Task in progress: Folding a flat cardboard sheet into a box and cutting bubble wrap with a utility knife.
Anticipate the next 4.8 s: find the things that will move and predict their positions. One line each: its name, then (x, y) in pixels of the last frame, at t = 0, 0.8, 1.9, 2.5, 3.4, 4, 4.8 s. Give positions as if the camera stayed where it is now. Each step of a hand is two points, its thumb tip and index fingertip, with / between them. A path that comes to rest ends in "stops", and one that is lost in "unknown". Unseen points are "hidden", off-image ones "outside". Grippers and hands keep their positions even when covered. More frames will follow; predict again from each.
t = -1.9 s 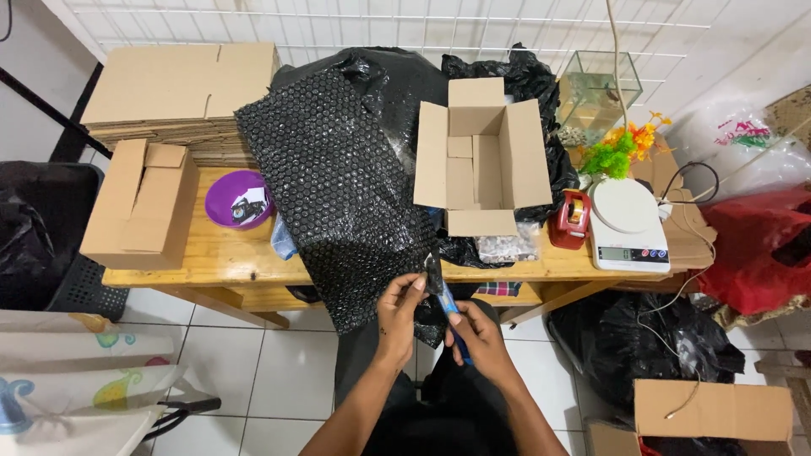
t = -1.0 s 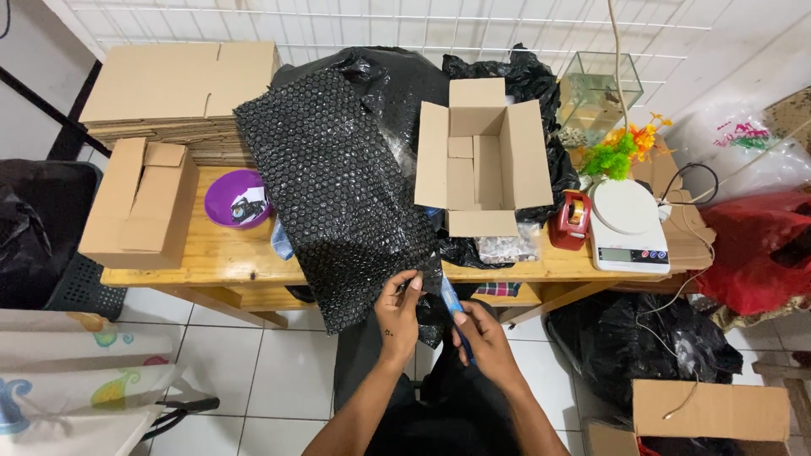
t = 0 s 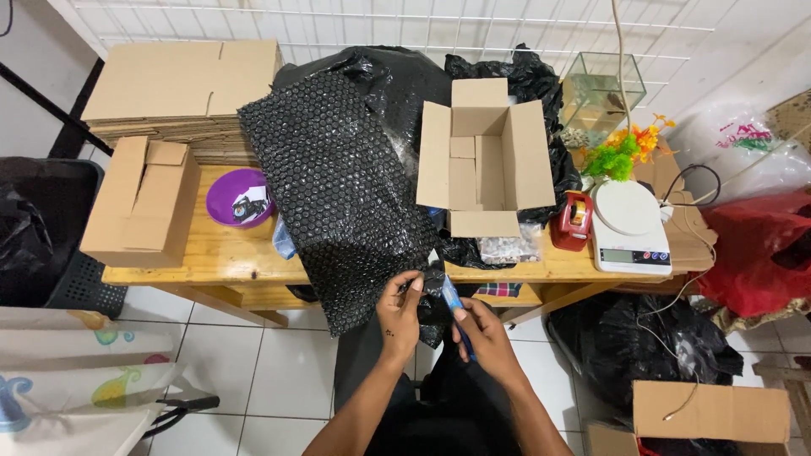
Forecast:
black bubble wrap sheet: (338, 195) (338, 195) (342, 197) (343, 198) (347, 202) stops
blue utility knife: (456, 308) (459, 298) (464, 296) (481, 291) (476, 277) (461, 283) (458, 270)
left hand: (418, 281)/(419, 274) (417, 284)/(418, 275) (411, 283)/(414, 272) (411, 285)/(409, 273) (423, 286)/(428, 274) (435, 294)/(436, 286) (428, 284)/(434, 282)
right hand: (457, 311)/(447, 309) (459, 303)/(450, 298) (470, 302)/(459, 295) (475, 306)/(471, 297) (461, 291)/(465, 298) (446, 294)/(446, 281) (462, 289)/(445, 277)

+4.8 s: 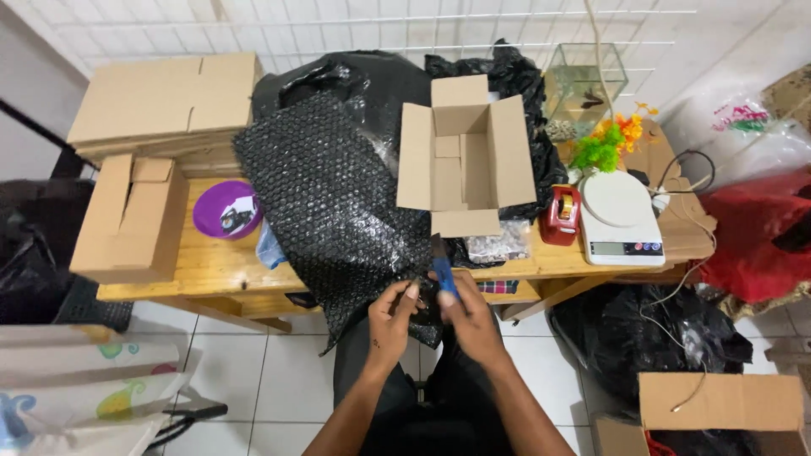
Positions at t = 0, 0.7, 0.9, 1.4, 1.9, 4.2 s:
blue utility knife: (444, 272) (431, 278) (425, 276) (416, 276) (411, 277) hidden
left hand: (415, 287)/(423, 284) (398, 289)/(409, 288) (387, 285)/(399, 281) (379, 277)/(394, 272) (372, 268)/(389, 269) (367, 266)/(378, 265)
right hand: (448, 291)/(432, 279) (435, 279)/(420, 269) (426, 277)/(418, 269) (412, 290)/(408, 259) (402, 305)/(398, 276) unknown

